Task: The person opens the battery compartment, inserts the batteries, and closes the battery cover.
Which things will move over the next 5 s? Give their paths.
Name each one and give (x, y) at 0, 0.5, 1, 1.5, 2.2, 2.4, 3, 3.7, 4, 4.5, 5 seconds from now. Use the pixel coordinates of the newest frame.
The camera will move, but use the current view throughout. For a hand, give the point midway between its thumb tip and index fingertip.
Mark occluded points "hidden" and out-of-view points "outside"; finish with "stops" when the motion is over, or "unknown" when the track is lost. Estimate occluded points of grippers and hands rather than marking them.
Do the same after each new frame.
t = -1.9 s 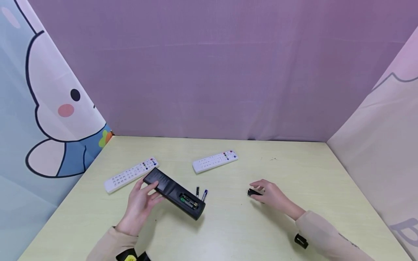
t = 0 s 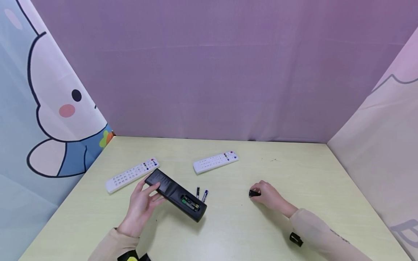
black remote control: (176, 194) (177, 194) (180, 194) (183, 193) (190, 192) (192, 192) (197, 191) stops
black battery cover: (255, 194) (254, 193) (247, 194) (241, 195) (233, 193) (229, 193) (222, 192) (217, 194) (217, 195) (216, 196) (216, 199)
left hand: (153, 180) (154, 180) (157, 180) (161, 179) (167, 177) (170, 177) (175, 176) (177, 176) stops
right hand: (250, 195) (249, 195) (242, 194) (236, 193) (228, 191) (224, 191) (217, 191) (213, 193) (213, 194) (211, 196) (209, 198)

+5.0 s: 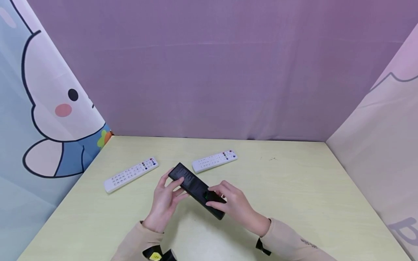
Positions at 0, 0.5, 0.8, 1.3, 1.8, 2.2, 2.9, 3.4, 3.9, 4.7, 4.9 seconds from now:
black remote control: (197, 189) (197, 191) (198, 191) (198, 192) (199, 191) (195, 190) (196, 190) (196, 188) (195, 191) (186, 192) (180, 191)
left hand: (176, 174) (178, 176) (178, 175) (178, 176) (177, 175) (173, 175) (173, 174) (173, 171) (172, 171) (167, 168) (162, 166)
right hand: (207, 198) (205, 201) (206, 206) (208, 207) (209, 207) (211, 209) (212, 210) (212, 208) (209, 210) (216, 211) (223, 208)

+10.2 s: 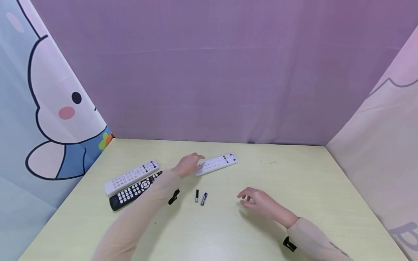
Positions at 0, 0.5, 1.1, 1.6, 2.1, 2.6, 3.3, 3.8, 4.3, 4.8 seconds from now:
white remote control: (216, 165) (216, 165) (219, 163) (218, 163) (218, 164) (216, 163) (218, 158) (216, 156) (212, 155) (211, 159)
left hand: (202, 162) (209, 162) (214, 165) (213, 167) (211, 169) (212, 167) (212, 162) (212, 160) (208, 162) (207, 165)
right hand: (238, 200) (235, 199) (233, 197) (233, 197) (234, 198) (234, 198) (233, 199) (231, 199) (229, 199) (229, 195)

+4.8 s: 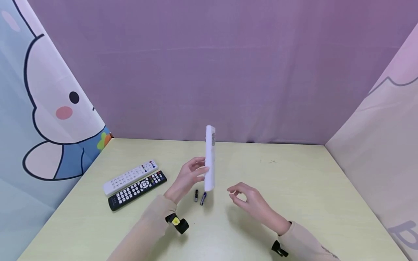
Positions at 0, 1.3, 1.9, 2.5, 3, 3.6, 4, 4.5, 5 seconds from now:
white remote control: (210, 158) (211, 164) (212, 166) (209, 172) (209, 174) (209, 178) (208, 179) (208, 181) (208, 183)
white battery cover: hidden hidden hidden (223, 188) (224, 188) (224, 191) (222, 192) (221, 195) (221, 198)
left hand: (206, 164) (212, 174) (210, 172) (192, 160) (189, 160) (190, 163) (189, 164) (189, 166) (191, 168)
right hand: (228, 194) (222, 189) (223, 189) (223, 194) (226, 197) (225, 201) (224, 203) (222, 203) (217, 201)

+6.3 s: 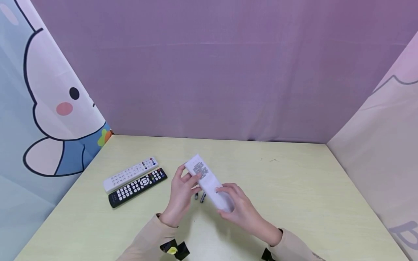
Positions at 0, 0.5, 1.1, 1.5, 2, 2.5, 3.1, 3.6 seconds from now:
white remote control: (209, 183) (209, 184) (209, 185) (208, 185) (208, 185) (208, 186) (203, 187) (193, 188)
white battery cover: (223, 199) (223, 199) (224, 199) (224, 199) (225, 197) (226, 196) (231, 187) (239, 186)
left hand: (194, 169) (195, 170) (193, 170) (191, 170) (190, 171) (189, 171) (184, 171) (174, 173)
right hand: (217, 202) (217, 203) (217, 202) (218, 199) (219, 197) (220, 196) (227, 188) (235, 187)

